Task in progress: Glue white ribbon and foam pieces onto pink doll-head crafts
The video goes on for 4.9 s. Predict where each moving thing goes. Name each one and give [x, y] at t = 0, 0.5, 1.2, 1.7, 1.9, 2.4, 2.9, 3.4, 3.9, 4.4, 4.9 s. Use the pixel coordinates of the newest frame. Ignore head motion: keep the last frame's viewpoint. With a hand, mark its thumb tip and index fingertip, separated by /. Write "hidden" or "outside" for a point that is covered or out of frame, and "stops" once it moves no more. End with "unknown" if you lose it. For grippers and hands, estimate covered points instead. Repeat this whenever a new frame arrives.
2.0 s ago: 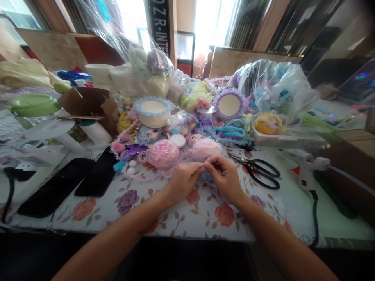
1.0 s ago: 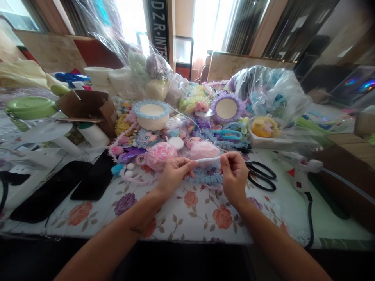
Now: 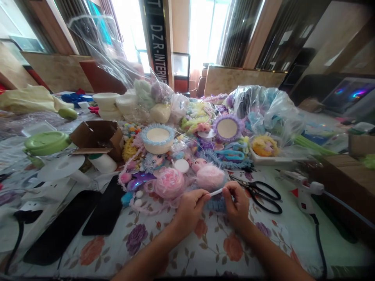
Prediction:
white ribbon strip: [216, 192] [213, 192] [208, 188] [195, 196] stops
cream basket with blue frill: [158, 138] [158, 138] [158, 138] [158, 138] [159, 136] [148, 127] [147, 124] [154, 128] stops
pink doll head with green eyes: hidden hidden hidden hidden hidden hidden [194, 150] [198, 148] [200, 161] [207, 202] [211, 195]
pink and white yarn ball: [169, 183] [169, 183] [169, 183] [169, 183] [169, 183] [169, 183] [169, 183] [169, 183] [169, 183] [169, 183] [175, 177]
left hand: [210, 193]/[212, 202] [205, 192]/[196, 200] [183, 176]/[185, 177] [170, 146]/[157, 124] [167, 143]/[158, 129] [149, 122]/[142, 125] [157, 130]/[154, 126] [170, 138]/[168, 133] [204, 160]/[200, 158] [210, 208]/[212, 188] [183, 186]/[188, 174]
right hand: [224, 189]/[224, 193] [227, 187]/[225, 192] [224, 188]/[222, 191] [212, 180]/[211, 177] [193, 169]/[183, 162] [185, 168]/[170, 159] [195, 154]/[189, 143] [201, 145]/[195, 140] [203, 169]/[206, 150] [206, 211]/[205, 198] [212, 202]/[212, 192]

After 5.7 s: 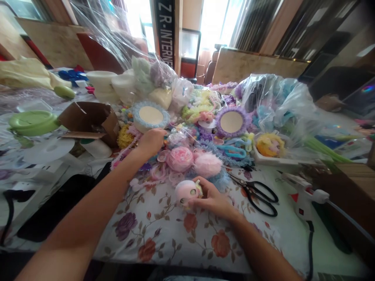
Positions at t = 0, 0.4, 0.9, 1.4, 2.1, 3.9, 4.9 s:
cream basket with blue frill: [151, 117] [151, 117] [141, 112] [155, 122] [155, 122] [154, 121] [164, 96]
pink doll head with green eyes: [188, 193] [190, 191] [191, 186] [196, 191] [212, 189] [209, 172] [209, 172]
white discs in clear wrapper: hidden hidden [169, 119] [175, 141] [186, 183] [186, 191] [186, 191]
cream basket with purple frill: [231, 122] [231, 122] [231, 122] [231, 122] [231, 122] [232, 117] [223, 91]
left hand: [162, 138]/[167, 138] [173, 140]/[170, 137] [165, 117]/[165, 118] unknown
right hand: [189, 204]/[192, 191] [190, 198]/[194, 189] [189, 194]/[195, 187] [196, 203]/[197, 187] [206, 185]/[205, 182] [241, 117]/[244, 119] [219, 69]/[217, 80]

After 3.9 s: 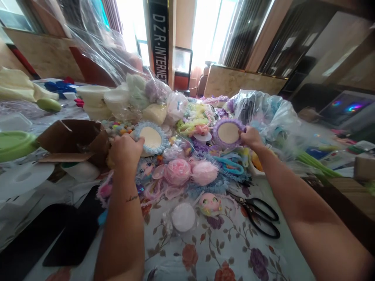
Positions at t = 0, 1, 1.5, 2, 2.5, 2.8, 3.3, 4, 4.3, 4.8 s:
cream basket with blue frill: [149, 138] [160, 116] [167, 102] [223, 87] [288, 68] [205, 127] [225, 122] [232, 126] [228, 133] [227, 135]
cream basket with purple frill: [228, 133] [221, 113] stops
small bag of pastel decorations: [178, 148] [178, 148] [178, 148] [178, 148] [183, 147] [187, 146] [170, 145] [170, 157] stops
right hand: [236, 132]/[239, 134] [214, 89]/[212, 98] [180, 104]/[175, 103] unknown

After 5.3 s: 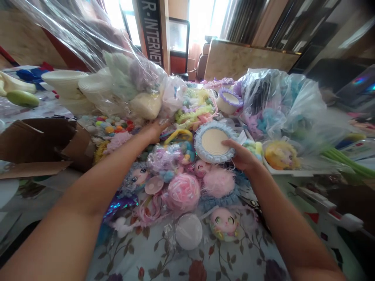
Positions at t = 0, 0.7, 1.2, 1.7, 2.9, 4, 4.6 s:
cream basket with blue frill: [215, 143] [246, 114] [245, 123] [251, 137] [292, 128] [185, 159] [183, 160]
fluffy pale pink yarn ball: [219, 181] [219, 181] [219, 181] [219, 181] [195, 167] [189, 185] [189, 185]
small bag of pastel decorations: [167, 158] [167, 158] hidden hidden [165, 147] hidden hidden
looped blue fuzzy craft piece: [247, 166] [247, 166] [247, 166] [247, 166] [247, 166] [212, 145] hidden
left hand: [160, 140]/[169, 123] [160, 128]/[162, 122] [191, 170]/[200, 157] unknown
right hand: [221, 143]/[220, 139] [255, 117]/[246, 117] [254, 127]/[243, 123] [260, 139]/[260, 135] [301, 139]/[288, 133] [214, 154]/[212, 149] [202, 164]/[201, 161]

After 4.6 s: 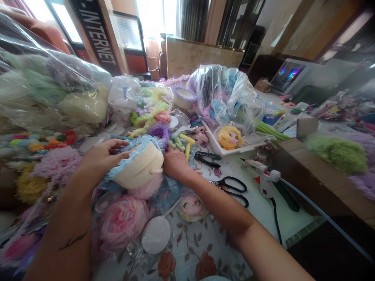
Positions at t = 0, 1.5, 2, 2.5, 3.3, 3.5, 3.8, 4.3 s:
cream basket with blue frill: [138, 163] [144, 161] [145, 162] [145, 163] [168, 158] stops
clear bag of blue and purple yarn: [223, 94] [223, 94] [222, 88] [222, 81] [229, 108] stops
yellow-haired doll head: [230, 137] [230, 137] [230, 137] [230, 137] [226, 137] [232, 118] [231, 114] [226, 132]
left hand: [130, 153]/[128, 146] [125, 152]/[129, 148] [125, 151]/[131, 148] [127, 150]/[130, 148] [154, 159]/[156, 150] [154, 157]/[156, 149] [154, 158]/[156, 150] [154, 166]/[158, 153]
right hand: [164, 162]/[164, 160] [193, 113]/[199, 103] unknown

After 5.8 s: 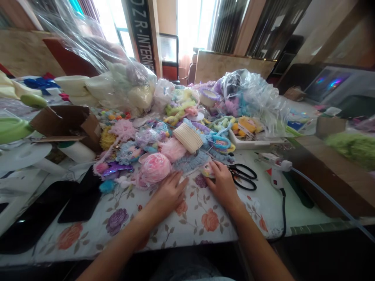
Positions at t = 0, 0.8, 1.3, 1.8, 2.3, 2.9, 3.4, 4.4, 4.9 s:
white discs in clear wrapper: [184, 181] [196, 161] [187, 173] [193, 167] [194, 166] [191, 173] [192, 191] [182, 178] [191, 171]
left hand: [180, 190]/[188, 179] [188, 161]/[186, 149] [172, 160]/[175, 160] [188, 169]/[179, 154] [177, 163]/[178, 164] [185, 169]/[191, 167] [195, 179]/[204, 180] [173, 156]/[174, 164] [166, 164]/[170, 165]
right hand: [205, 175]/[205, 162] [199, 159]/[199, 165] [187, 175]/[186, 169] [197, 164]/[194, 167] [194, 168]/[195, 163] [188, 180]/[183, 168] [196, 172]/[179, 179] [186, 176]/[194, 176] [197, 168]/[202, 171]

